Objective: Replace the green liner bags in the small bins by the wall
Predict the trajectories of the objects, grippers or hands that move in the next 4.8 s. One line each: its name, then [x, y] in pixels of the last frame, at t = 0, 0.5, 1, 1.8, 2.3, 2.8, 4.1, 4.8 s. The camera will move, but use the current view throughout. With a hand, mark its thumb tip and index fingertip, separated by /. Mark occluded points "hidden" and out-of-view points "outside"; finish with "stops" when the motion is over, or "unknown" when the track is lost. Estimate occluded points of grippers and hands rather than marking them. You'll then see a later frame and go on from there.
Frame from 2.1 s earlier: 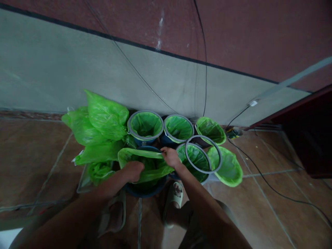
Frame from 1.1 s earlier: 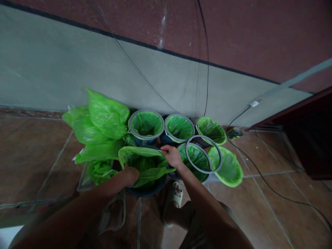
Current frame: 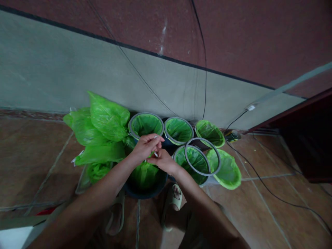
green drawstring liner bag: [145, 173] [151, 173] [152, 174] [148, 173] [150, 175] [149, 171] [149, 174] [148, 172]
left hand: [162, 138]/[164, 142] [160, 155]/[160, 160] [161, 160]/[163, 162] [155, 155]/[156, 158] [156, 155]/[157, 156] [150, 152]/[147, 156] [158, 155]/[158, 159] [156, 155]/[155, 154]
right hand: [146, 160]/[148, 157] [159, 142]/[157, 146] [158, 148]/[153, 145] [159, 159]/[159, 164] [157, 159]/[155, 158] [167, 151]/[164, 154] [158, 156]/[151, 150] [157, 159]/[157, 163]

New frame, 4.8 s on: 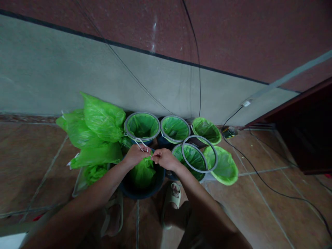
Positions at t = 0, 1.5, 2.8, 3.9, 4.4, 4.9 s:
green drawstring liner bag: [144, 172] [145, 173] [134, 178] outside [29, 163] [34, 170]
left hand: [152, 155]/[151, 154] [148, 157]/[148, 160] [149, 155]/[152, 154] unknown
right hand: [153, 159]/[153, 162] [162, 155]/[160, 156] [147, 164]/[145, 145] [36, 147]/[33, 145] [86, 163]/[86, 160] [114, 166]/[113, 166]

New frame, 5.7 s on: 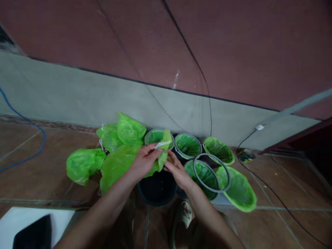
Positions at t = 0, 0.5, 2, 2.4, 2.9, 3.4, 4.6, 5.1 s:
green drawstring liner bag: [130, 163] [177, 157] [172, 156] [173, 152] [178, 138] [161, 138] [160, 154] [161, 162]
left hand: [165, 148]/[166, 151] [159, 141]/[158, 143] [145, 141]/[146, 139] [133, 135]/[132, 133] unknown
right hand: [164, 160]/[164, 150] [196, 154]/[194, 155] [203, 157]/[197, 151] [220, 157]/[216, 152] [280, 173]/[290, 163] [193, 173]/[187, 173] [189, 158]/[180, 161] [205, 155]/[201, 156]

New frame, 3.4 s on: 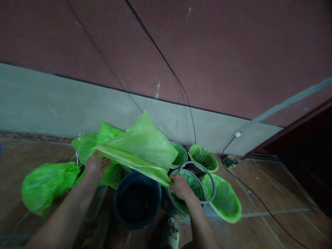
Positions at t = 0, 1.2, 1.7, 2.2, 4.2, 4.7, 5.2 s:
green drawstring liner bag: [139, 149] [134, 167] [138, 176] [141, 171] [144, 180] [152, 179] [141, 169]
left hand: [100, 150]/[106, 152] [107, 158]/[109, 149] unknown
right hand: [175, 186]/[168, 187] [170, 169]/[161, 174] [185, 165]/[182, 167] [188, 169]/[191, 160] [195, 164]/[194, 167] [198, 164]/[195, 169] [188, 174]/[189, 163]

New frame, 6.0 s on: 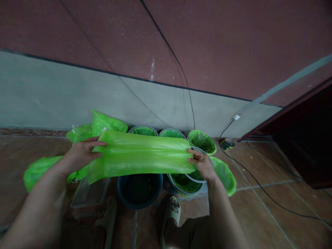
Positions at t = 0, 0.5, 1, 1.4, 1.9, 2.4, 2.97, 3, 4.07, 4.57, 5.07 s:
green drawstring liner bag: [144, 155] [141, 154] [118, 168] [125, 176] [148, 187] [147, 189] [142, 196] [142, 196] [144, 181] [145, 179] [140, 181]
left hand: [103, 154]/[106, 146] [102, 145]/[101, 146] [83, 151]/[84, 150] [119, 157]/[119, 156] [153, 180]/[153, 180] [140, 170]/[145, 172] [147, 173]/[153, 164] [147, 173]/[153, 165] [131, 156]/[131, 148] [126, 166]/[126, 157] unknown
right hand: [187, 159]/[186, 151] [189, 153]/[188, 154] [175, 173]/[170, 173] [163, 175]/[160, 171] [151, 183]/[149, 173] [152, 186]/[151, 181] [146, 174]/[147, 176] [146, 174]/[147, 176] [161, 177]/[159, 178] [165, 179]/[165, 179] [164, 174]/[168, 165]

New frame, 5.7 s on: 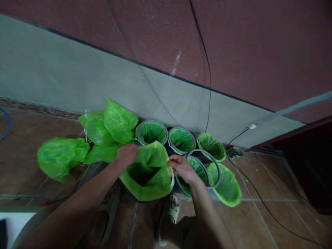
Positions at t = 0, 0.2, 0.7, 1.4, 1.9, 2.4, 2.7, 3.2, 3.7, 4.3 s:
green drawstring liner bag: [147, 172] [148, 178] [151, 180] [151, 188] [153, 188] [154, 185] [156, 184] [158, 189] [158, 183] [158, 185]
left hand: [136, 151]/[134, 153] [131, 151]/[131, 154] [148, 158]/[147, 161] [157, 161]/[156, 163] [157, 161]/[157, 163] [148, 155]/[150, 156] [141, 151]/[142, 152] [156, 155]/[154, 155] [141, 149]/[141, 151] [149, 153]/[147, 153]
right hand: [168, 165]/[165, 167] [175, 176]/[173, 179] [162, 170]/[163, 158] [161, 161]/[161, 162] [164, 163]/[162, 158] [171, 160]/[168, 157] [179, 163]/[175, 163] [167, 161]/[165, 157] [181, 161]/[179, 161] [166, 166]/[169, 153]

